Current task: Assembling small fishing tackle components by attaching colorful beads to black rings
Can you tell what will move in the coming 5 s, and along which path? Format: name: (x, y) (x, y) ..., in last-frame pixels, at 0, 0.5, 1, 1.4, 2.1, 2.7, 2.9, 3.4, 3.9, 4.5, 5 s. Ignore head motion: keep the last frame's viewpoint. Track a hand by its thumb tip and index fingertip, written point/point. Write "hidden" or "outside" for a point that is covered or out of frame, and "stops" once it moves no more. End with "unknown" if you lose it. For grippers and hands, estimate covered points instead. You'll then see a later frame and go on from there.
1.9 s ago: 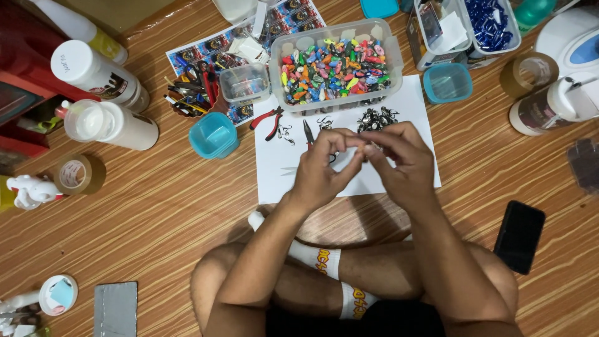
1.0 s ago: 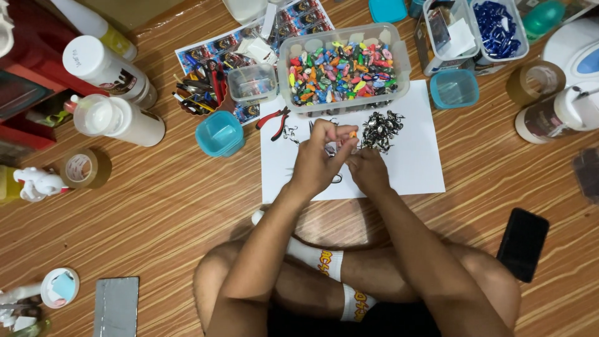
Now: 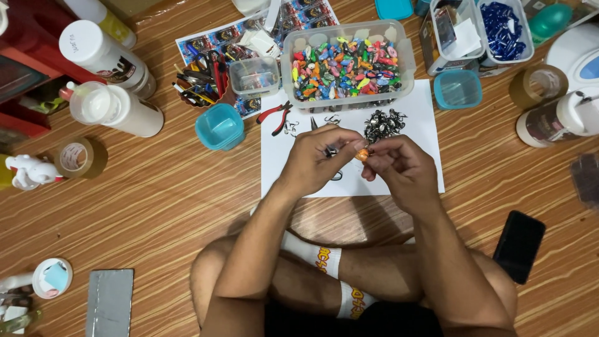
orange lure body: (362, 154) (362, 152) (365, 156) (362, 156) (356, 140) (345, 148) (343, 154) stops
small metal hook with spinner: hidden hidden hidden hidden hidden hidden hidden (326, 125) (366, 137) (367, 155) (355, 151)
left hand: (361, 148)/(365, 143) (363, 142)/(361, 148) (366, 163)/(373, 148) (365, 160)/(372, 146) (327, 141)/(326, 127) (329, 152)/(326, 139) (330, 151)/(324, 138) (329, 130)/(326, 123) (363, 148)/(361, 137) (358, 161)/(364, 152) (356, 148)/(357, 137)
right hand: (372, 160)/(373, 147) (373, 161)/(376, 148) (380, 166)/(387, 150) (375, 167)/(384, 152) (356, 147)/(362, 139) (345, 161)/(348, 149) (348, 169)/(351, 165) (361, 145)/(362, 145) (366, 144)/(367, 139) (365, 161)/(369, 157) (364, 157)/(362, 156)

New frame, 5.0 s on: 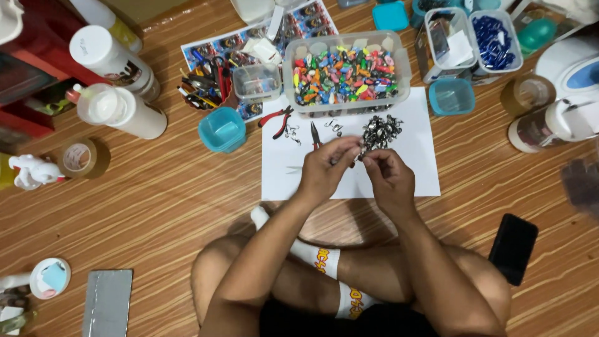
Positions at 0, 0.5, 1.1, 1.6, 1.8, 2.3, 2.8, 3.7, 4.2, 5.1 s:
small metal hook with spinner: (358, 154) (349, 146) (350, 150) (350, 152) (362, 157) (358, 155) (354, 162) (354, 152) (359, 149) (369, 144)
left hand: (359, 151)/(361, 140) (347, 144)/(349, 130) (347, 149)/(351, 138) (345, 151)/(350, 140) (357, 163)/(353, 133) (355, 161)/(353, 146) (349, 156)/(350, 156) (353, 150)/(353, 152) (353, 152)/(355, 146) (347, 125)/(348, 115)
right hand: (366, 160)/(365, 159) (408, 145)/(399, 138) (403, 162)/(393, 159) (397, 166)/(387, 163) (375, 162)/(367, 160) (364, 155)/(364, 150) (361, 159)/(361, 156) (360, 157)/(356, 151) (359, 158)/(352, 149) (388, 138)/(386, 136)

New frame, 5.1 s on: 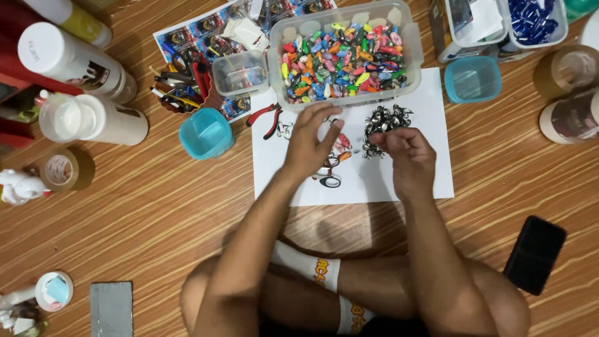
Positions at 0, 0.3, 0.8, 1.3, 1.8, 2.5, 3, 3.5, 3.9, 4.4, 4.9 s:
orange lure body: hidden hidden hidden (350, 82) (337, 156) (340, 145) (337, 144) (309, 127) (301, 119) (297, 122) (297, 124)
black-handled scissors: (320, 175) (320, 175) (320, 175) (320, 175) (320, 175) (320, 175) (321, 177) (354, 154) (327, 179) (325, 178) (324, 175)
small metal hook with spinner: (368, 145) (387, 132) (389, 120) (381, 123) (347, 154) hidden hidden hidden hidden hidden hidden
left hand: (340, 124)/(342, 111) (349, 77)/(342, 63) (344, 64)/(340, 52) (352, 95)/(347, 72) (336, 163)/(330, 159) (328, 145)/(338, 129) (332, 147)/(335, 126) (301, 131)/(309, 112) (294, 128)/(298, 108) (288, 124)/(295, 107) (287, 124)/(295, 108)
right hand: (390, 137)/(388, 135) (391, 134)/(389, 130) (395, 128)/(392, 120) (386, 131)/(384, 118) (348, 157)/(348, 148) (342, 160)/(348, 148) (329, 184)/(333, 171) (348, 166)/(348, 174) (335, 200)/(335, 208) (334, 198)/(337, 207) (332, 195)/(341, 205)

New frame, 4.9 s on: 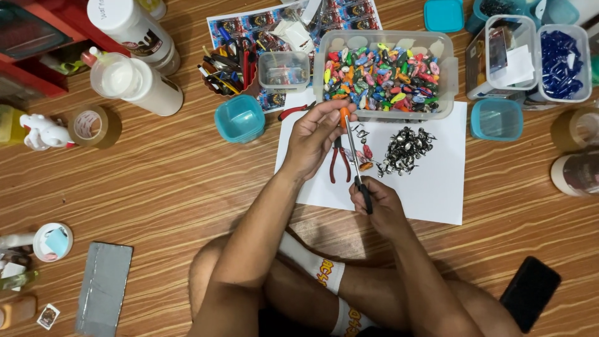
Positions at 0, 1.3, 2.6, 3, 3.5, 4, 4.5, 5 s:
orange lure body: (344, 116) (341, 117) (339, 120) (349, 129) (354, 134) (355, 134) stops
black-handled scissors: (358, 170) (356, 171) (382, 174) (376, 163) (377, 162) (378, 164) (377, 167) (389, 160)
left hand: (336, 115)/(346, 101) (334, 116)/(343, 103) (332, 118)/(340, 103) (344, 132)/(349, 118) (352, 140)/(352, 126) (351, 139)/(350, 127) (351, 140)/(349, 128) (363, 147)/(357, 123)
right hand: (357, 193)/(363, 205) (355, 194)/(363, 206) (379, 196)/(386, 196) (381, 189)/(400, 185) (381, 186)/(401, 186) (381, 189)/(400, 192) (379, 193)/(400, 197) (391, 184)/(408, 191)

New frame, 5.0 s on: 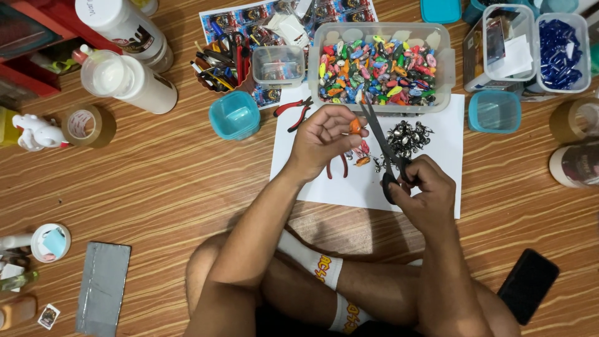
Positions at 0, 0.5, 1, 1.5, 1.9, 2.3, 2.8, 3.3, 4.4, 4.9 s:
orange lure body: (355, 126) (354, 126) (341, 109) (340, 102) (339, 105) (361, 115) (368, 128) (369, 132) (378, 144) (372, 150)
black-handled scissors: (386, 152) (376, 160) (335, 170) (349, 176) stops
small metal hook with spinner: hidden hidden hidden hidden hidden (413, 142) (385, 156) (376, 154) (379, 157) hidden
left hand: (360, 139)/(353, 115) (363, 136)/(355, 112) (347, 115)/(345, 102) (342, 111)/(338, 89) (338, 107)/(335, 89) (350, 119)/(363, 96) (354, 124)/(369, 106) (356, 126)/(372, 113) (368, 138)/(383, 128) (363, 143)/(374, 136)
right hand: (389, 177)/(406, 183) (374, 175)/(389, 175) (338, 183)/(350, 179) (354, 153)/(354, 147) (357, 148)/(357, 146) (430, 133)/(427, 128) (391, 160)/(393, 154) (382, 161)/(383, 153) (381, 161)/(383, 155) (377, 163)/(377, 160)

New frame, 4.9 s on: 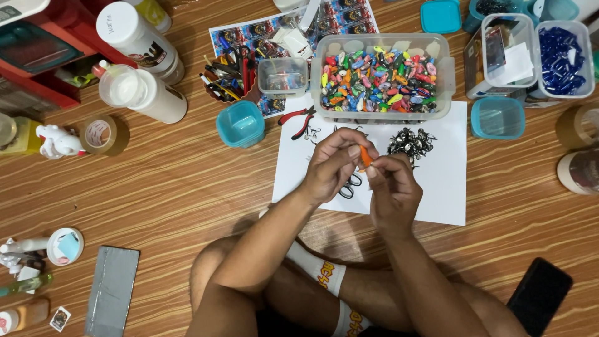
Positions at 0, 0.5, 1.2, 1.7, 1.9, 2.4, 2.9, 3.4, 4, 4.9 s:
orange lure body: (365, 155) (363, 161) (362, 152) (370, 156) (369, 156) (367, 138) (368, 145) (367, 148) (369, 151) (370, 158)
left hand: (355, 148)/(367, 142) (355, 153)/(362, 149) (353, 145)/(365, 135) (378, 172)/(366, 146) (377, 173)/(366, 146) (368, 146)/(366, 127) (357, 140)/(371, 128) (357, 144)/(371, 131) (358, 145)/(372, 133) (363, 152)/(373, 145)

